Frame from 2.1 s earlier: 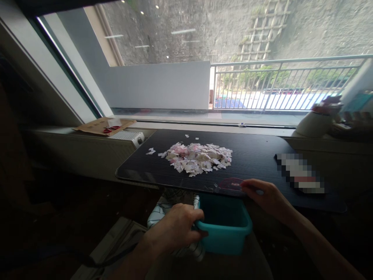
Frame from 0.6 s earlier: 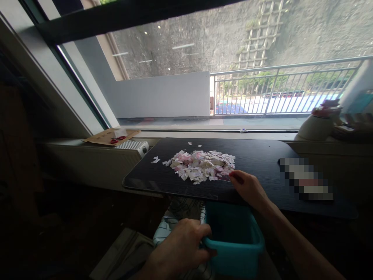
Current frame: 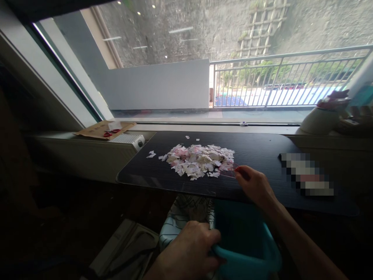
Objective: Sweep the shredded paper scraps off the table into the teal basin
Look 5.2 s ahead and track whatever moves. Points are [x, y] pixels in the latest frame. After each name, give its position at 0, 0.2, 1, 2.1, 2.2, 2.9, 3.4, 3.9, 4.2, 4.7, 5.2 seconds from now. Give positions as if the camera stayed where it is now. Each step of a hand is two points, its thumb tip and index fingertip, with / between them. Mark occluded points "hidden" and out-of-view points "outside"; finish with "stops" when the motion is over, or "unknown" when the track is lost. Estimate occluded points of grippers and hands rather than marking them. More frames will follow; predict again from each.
teal plastic basin: [245, 238] [254, 240] [254, 240] [251, 232] [250, 232] [253, 232] [253, 230] [254, 232] [255, 232] [254, 232] [251, 235]
basin covered with striped cloth: [186, 219] [192, 219] [201, 217] [197, 217] stops
pink transparent protractor: [228, 171] [226, 174] [224, 177] [219, 170] [219, 171] [220, 184] [225, 175] [224, 182] [226, 180] [223, 181] [215, 189]
left hand: [220, 265]/[214, 252] [224, 269]/[219, 253] [237, 262]/[228, 247] [233, 250]/[224, 240] [232, 250]/[224, 238] [232, 248]/[224, 238] [231, 247]/[223, 237] [232, 250]/[225, 238] [232, 251]/[225, 239] [233, 249]/[226, 239] [232, 246]/[224, 237]
right hand: [235, 173]/[232, 172] [234, 175]/[231, 175] [235, 181]/[232, 181] [228, 175]/[226, 174] [227, 175]/[225, 175] [231, 187]/[228, 186] [234, 180]/[231, 180] [237, 182]/[233, 181] [238, 182]/[235, 181] [233, 186]/[230, 186] [228, 189]/[224, 190]

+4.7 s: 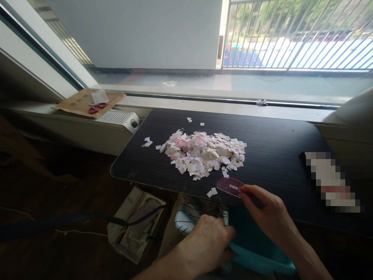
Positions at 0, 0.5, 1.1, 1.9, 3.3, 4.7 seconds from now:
teal plastic basin: [258, 243] [254, 245] [257, 239] [256, 241] [248, 235] [233, 230]
basin covered with striped cloth: [200, 215] [199, 214] [199, 215] [199, 215] [195, 214] [179, 215]
pink transparent protractor: [231, 187] [221, 197] [239, 175] [231, 187] [224, 174] [240, 187]
left hand: [234, 256]/[227, 243] [233, 253]/[225, 241] [230, 255]/[224, 242] [233, 254]/[226, 241] [227, 251]/[219, 237] [207, 245]/[204, 241]
right hand: [243, 196]/[238, 194] [237, 200]/[231, 199] [249, 184]/[246, 180] [242, 197]/[239, 194] [235, 182]/[231, 179] [251, 192]/[248, 190]

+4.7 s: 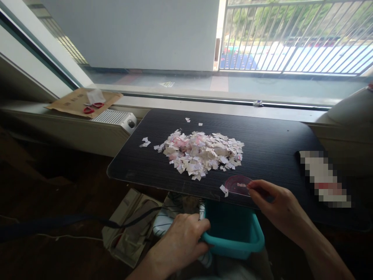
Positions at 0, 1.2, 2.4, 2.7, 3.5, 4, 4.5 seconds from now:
teal plastic basin: [232, 229] [257, 245] [259, 250] [253, 252] [246, 254] [247, 260] [247, 263]
basin covered with striped cloth: [178, 215] [202, 221] [203, 218] [197, 223] [186, 239] [187, 236] [189, 234]
pink transparent protractor: [238, 185] [242, 190] [234, 191] [228, 194] [239, 179] [189, 217] [188, 207]
left hand: [206, 244]/[203, 240] [224, 267]/[221, 264] [226, 262]/[224, 258] [220, 269]/[218, 265] outside outside outside
right hand: [249, 190]/[246, 188] [253, 198]/[251, 194] [246, 199]/[242, 196] [242, 201]/[238, 197] [245, 191]/[246, 185] [198, 214]/[194, 219] [201, 214]/[197, 218]

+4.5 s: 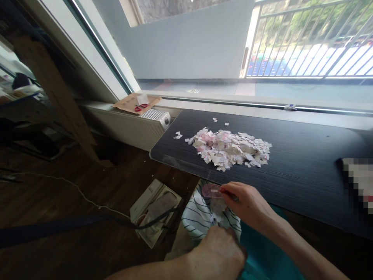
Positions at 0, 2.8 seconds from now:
teal plastic basin: [268, 253] [255, 224]
pink transparent protractor: [212, 191] [254, 179]
left hand: [237, 266]/[234, 263] [193, 195]/[193, 184]
right hand: [224, 198]/[220, 201] [264, 192]/[262, 189]

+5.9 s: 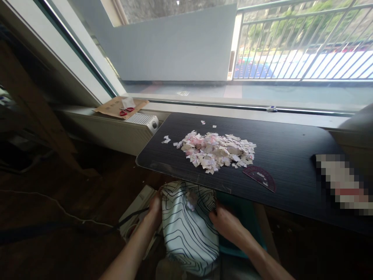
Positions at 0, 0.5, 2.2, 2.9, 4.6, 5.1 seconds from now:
basin covered with striped cloth: [190, 224] [192, 226] [194, 229] [194, 231] hidden [193, 174]
left hand: [170, 187]/[171, 186] [174, 194]/[175, 193] [162, 219]/[158, 226] [171, 209]/[178, 201] unknown
right hand: [215, 211]/[212, 212] [215, 211]/[213, 211] [219, 210]/[218, 212] [216, 213]/[215, 208] [252, 178]/[242, 166] [214, 145]/[220, 153]

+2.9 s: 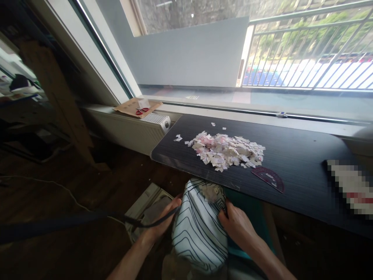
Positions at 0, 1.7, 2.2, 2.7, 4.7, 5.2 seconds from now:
basin covered with striped cloth: [200, 223] hidden [206, 164] [226, 146] [179, 178] [177, 171]
right hand: [221, 209]/[220, 205] [261, 169]/[252, 160] [228, 138]/[233, 145] [281, 64]/[276, 86] [198, 150]/[200, 155] [217, 138]/[214, 146]

